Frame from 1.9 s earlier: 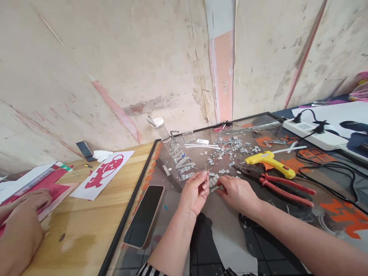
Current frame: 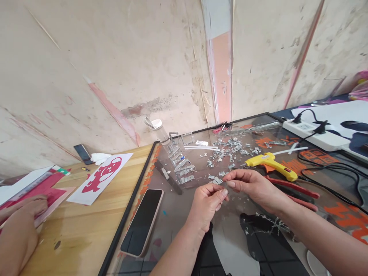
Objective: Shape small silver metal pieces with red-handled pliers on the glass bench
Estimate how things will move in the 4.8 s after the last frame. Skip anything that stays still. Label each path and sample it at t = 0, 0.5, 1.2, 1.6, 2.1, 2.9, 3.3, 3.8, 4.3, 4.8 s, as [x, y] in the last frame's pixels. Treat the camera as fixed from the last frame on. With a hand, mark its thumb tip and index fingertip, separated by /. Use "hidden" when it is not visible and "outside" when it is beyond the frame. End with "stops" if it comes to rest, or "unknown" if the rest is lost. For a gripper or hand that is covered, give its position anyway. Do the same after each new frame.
left hand: [229, 189]/[228, 194] [222, 185]/[222, 189] [222, 184]/[221, 189] [218, 184]/[217, 188] [219, 186]/[215, 191] [221, 189]/[216, 193] [224, 190]/[217, 196] [224, 187]/[222, 197] [223, 188]/[224, 198] [221, 184]/[218, 195]
right hand: [228, 182]/[225, 181] [226, 185]/[230, 190] [226, 182]/[229, 189] [233, 187]/[223, 185] [234, 188]/[224, 188] [234, 193]/[223, 192] [233, 192]/[225, 193] [231, 187]/[232, 194] [226, 190]/[234, 194] [229, 191]/[223, 190]

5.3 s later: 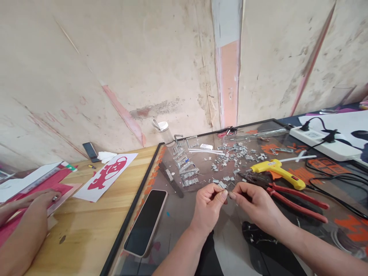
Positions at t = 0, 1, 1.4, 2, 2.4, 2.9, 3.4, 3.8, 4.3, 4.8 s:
small thin silver metal wire piece: [228, 192] [225, 191] [228, 192] [228, 194] [231, 196] [231, 196] [234, 210] [235, 213] [235, 214] [238, 217]
left hand: [228, 191]/[226, 200] [224, 189]/[220, 197] [227, 190]/[222, 198] [226, 191]/[225, 199] [230, 195]/[227, 201] [231, 195]/[228, 201] [232, 206]/[228, 209] [233, 212]/[230, 213] [233, 215]/[233, 218] [237, 213]/[232, 218]
right hand: [230, 193]/[238, 203] [237, 196]/[229, 190] [236, 197]/[231, 193] [232, 196]/[239, 206] [237, 190]/[234, 185] [234, 191]/[237, 195] [240, 201]/[237, 203] [241, 207]/[237, 209] [243, 210]/[236, 212] [241, 206]/[243, 216]

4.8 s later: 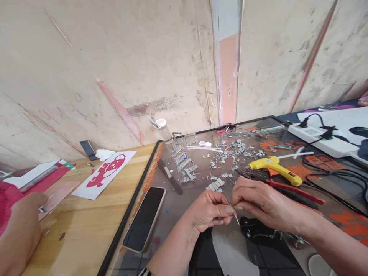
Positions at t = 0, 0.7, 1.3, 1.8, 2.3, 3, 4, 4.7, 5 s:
small thin silver metal wire piece: [235, 214] [233, 197] [231, 200] [235, 204] [232, 196] [231, 202] [233, 200] [229, 200] [230, 201]
left hand: [234, 210]/[229, 214] [233, 198]/[231, 206] [230, 196]/[224, 201] [233, 200]/[227, 203] [231, 197]/[233, 206] [231, 199]/[225, 202] [235, 202]/[231, 211] [229, 195]/[222, 199] [230, 198]/[223, 201]
right hand: [237, 202]/[240, 213] [233, 193]/[238, 199] [240, 192]/[230, 190] [237, 197]/[237, 202] [231, 190]/[239, 198] [237, 196]/[230, 196] [234, 196]/[245, 204] [244, 191]/[229, 189] [241, 194]/[231, 192]

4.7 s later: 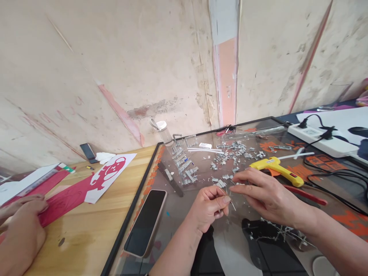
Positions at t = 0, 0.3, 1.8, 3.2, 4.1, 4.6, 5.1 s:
small thin silver metal wire piece: [231, 202] [232, 203] [232, 197] [234, 207] [231, 200] [234, 202] [226, 197]
left hand: [231, 197]/[224, 201] [232, 200]/[225, 203] [231, 196]/[228, 200] [235, 204]/[229, 206] [233, 197]/[225, 200] [236, 203]/[230, 205] [228, 194]/[221, 198]
right hand: [246, 192]/[232, 191] [244, 196]/[233, 194] [242, 195]/[235, 191] [245, 202]/[232, 202] [243, 198]/[231, 197] [238, 198]/[242, 206] [241, 191]/[233, 185]

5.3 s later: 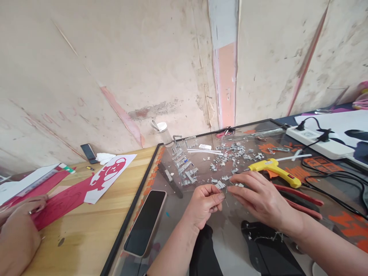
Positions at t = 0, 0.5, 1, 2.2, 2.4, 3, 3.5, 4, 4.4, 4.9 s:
small thin silver metal wire piece: [225, 198] [230, 198] [232, 201] [228, 199] [227, 199] [226, 198] [229, 204] [232, 202] [228, 200] [227, 200]
left hand: [227, 194]/[219, 198] [231, 199]/[226, 201] [234, 202]/[229, 204] [230, 201]/[225, 202] [230, 200]/[224, 202] [229, 199]/[225, 202] [232, 201]/[223, 203] [232, 204]/[228, 207] [228, 199]/[225, 202] [229, 201]/[223, 202]
right hand: [241, 194]/[229, 191] [231, 190]/[237, 200] [231, 195]/[240, 201] [236, 198]/[231, 201] [236, 198]/[230, 201] [236, 195]/[230, 194] [239, 200]/[232, 200] [235, 199]/[244, 207] [234, 192]/[234, 196] [240, 197]/[232, 197]

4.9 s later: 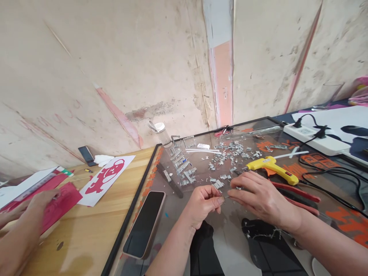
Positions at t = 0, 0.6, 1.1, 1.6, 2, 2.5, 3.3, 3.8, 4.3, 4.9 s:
small thin silver metal wire piece: [224, 199] [227, 202] [224, 200] [227, 194] [225, 192] [222, 192] [221, 196] [221, 197] [225, 208] [227, 211]
left hand: [227, 200]/[220, 201] [227, 203]/[225, 206] [229, 207]/[225, 209] [229, 198]/[226, 197] [227, 193]/[224, 196] [221, 190]/[221, 191] [222, 193]/[218, 195] [221, 194]/[218, 197] [225, 204]/[221, 207] [225, 209]/[224, 211]
right hand: [237, 196]/[230, 196] [234, 199]/[232, 200] [227, 200]/[227, 202] [226, 187]/[230, 193] [226, 186]/[228, 192] [223, 193]/[227, 199] [223, 198]/[227, 203] [228, 192]/[225, 190] [235, 200]/[227, 203] [236, 207]/[226, 208]

